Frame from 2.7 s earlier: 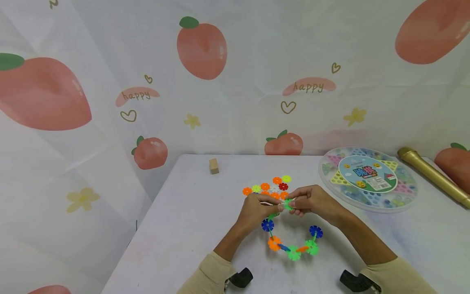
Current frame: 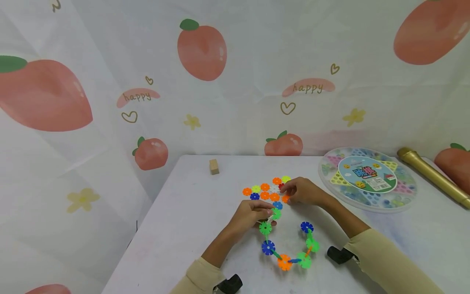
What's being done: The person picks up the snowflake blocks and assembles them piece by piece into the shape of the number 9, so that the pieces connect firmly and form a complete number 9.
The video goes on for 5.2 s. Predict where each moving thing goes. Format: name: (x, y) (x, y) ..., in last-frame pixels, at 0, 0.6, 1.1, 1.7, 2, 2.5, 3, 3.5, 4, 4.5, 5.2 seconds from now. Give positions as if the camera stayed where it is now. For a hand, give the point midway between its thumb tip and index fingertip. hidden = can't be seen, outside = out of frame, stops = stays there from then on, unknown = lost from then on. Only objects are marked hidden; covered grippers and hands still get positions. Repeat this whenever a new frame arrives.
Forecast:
orange snowflake block: (286, 198) (291, 199) (288, 203) (286, 206) (284, 207) (283, 206) (283, 208) (283, 210) (279, 212) (272, 212) (274, 214)
right hand: (283, 199) (288, 202) (287, 205) (287, 209) (285, 210) (282, 211) (283, 213) (283, 215) (278, 217) (282, 207) (275, 208)

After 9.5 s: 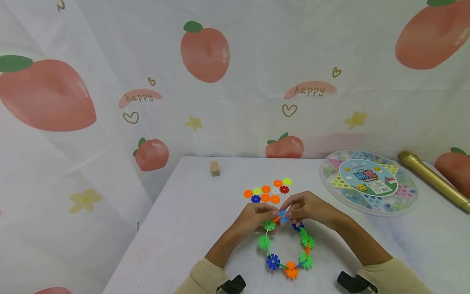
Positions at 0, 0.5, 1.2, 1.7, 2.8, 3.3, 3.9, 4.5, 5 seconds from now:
yellow snowflake block: (287, 181) (287, 181) (287, 181) (287, 182) (292, 184) (293, 198) (289, 206) stops
right hand: (283, 214) (286, 207) (286, 182) (285, 183) (290, 188) (291, 199) (287, 208) stops

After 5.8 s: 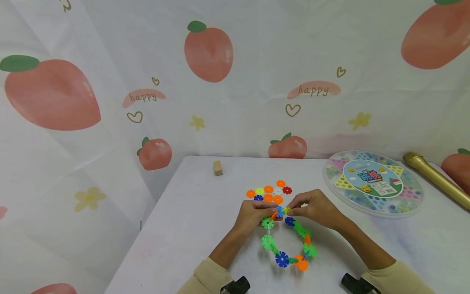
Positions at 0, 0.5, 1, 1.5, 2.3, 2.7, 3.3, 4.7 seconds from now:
multicolored snowflake block chain: (289, 238) (289, 237) (291, 235) (291, 229) (292, 231) (292, 231) (291, 234) (279, 230)
green snowflake block: (268, 223) (269, 223) (269, 222) (267, 221) (268, 223) (267, 221) (267, 223) (258, 207)
orange snowflake block: (274, 216) (274, 216) (274, 215) (271, 212) (273, 215) (272, 213) (272, 216) (267, 205)

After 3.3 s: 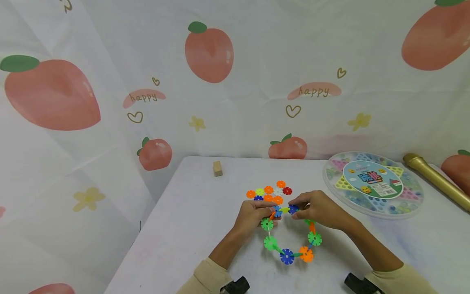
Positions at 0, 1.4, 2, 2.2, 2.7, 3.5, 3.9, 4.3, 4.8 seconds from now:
multicolored snowflake block chain: (291, 234) (279, 231) (277, 237) (278, 239) (278, 244) (279, 244) (279, 242) stops
green snowflake block: (267, 224) (258, 207) (258, 210) (260, 214) (260, 218) (261, 218) (261, 216) (260, 214) (263, 213)
orange snowflake block: (272, 216) (267, 206) (266, 210) (269, 212) (269, 217) (270, 217) (270, 216) stops
yellow snowflake block: (284, 210) (282, 208) (282, 214) (284, 216) (284, 220) (286, 221) (286, 220) stops
red snowflake block: (287, 191) (287, 191) (287, 191) (287, 191) (286, 191) (290, 193) (290, 197) (290, 204) (291, 210)
left hand: (274, 208) (273, 206) (273, 211) (274, 214) (274, 217) (276, 218) (276, 217) stops
right hand: (288, 213) (282, 215) (288, 193) (288, 190) (285, 189) (287, 194) (289, 199) (288, 206) (289, 213)

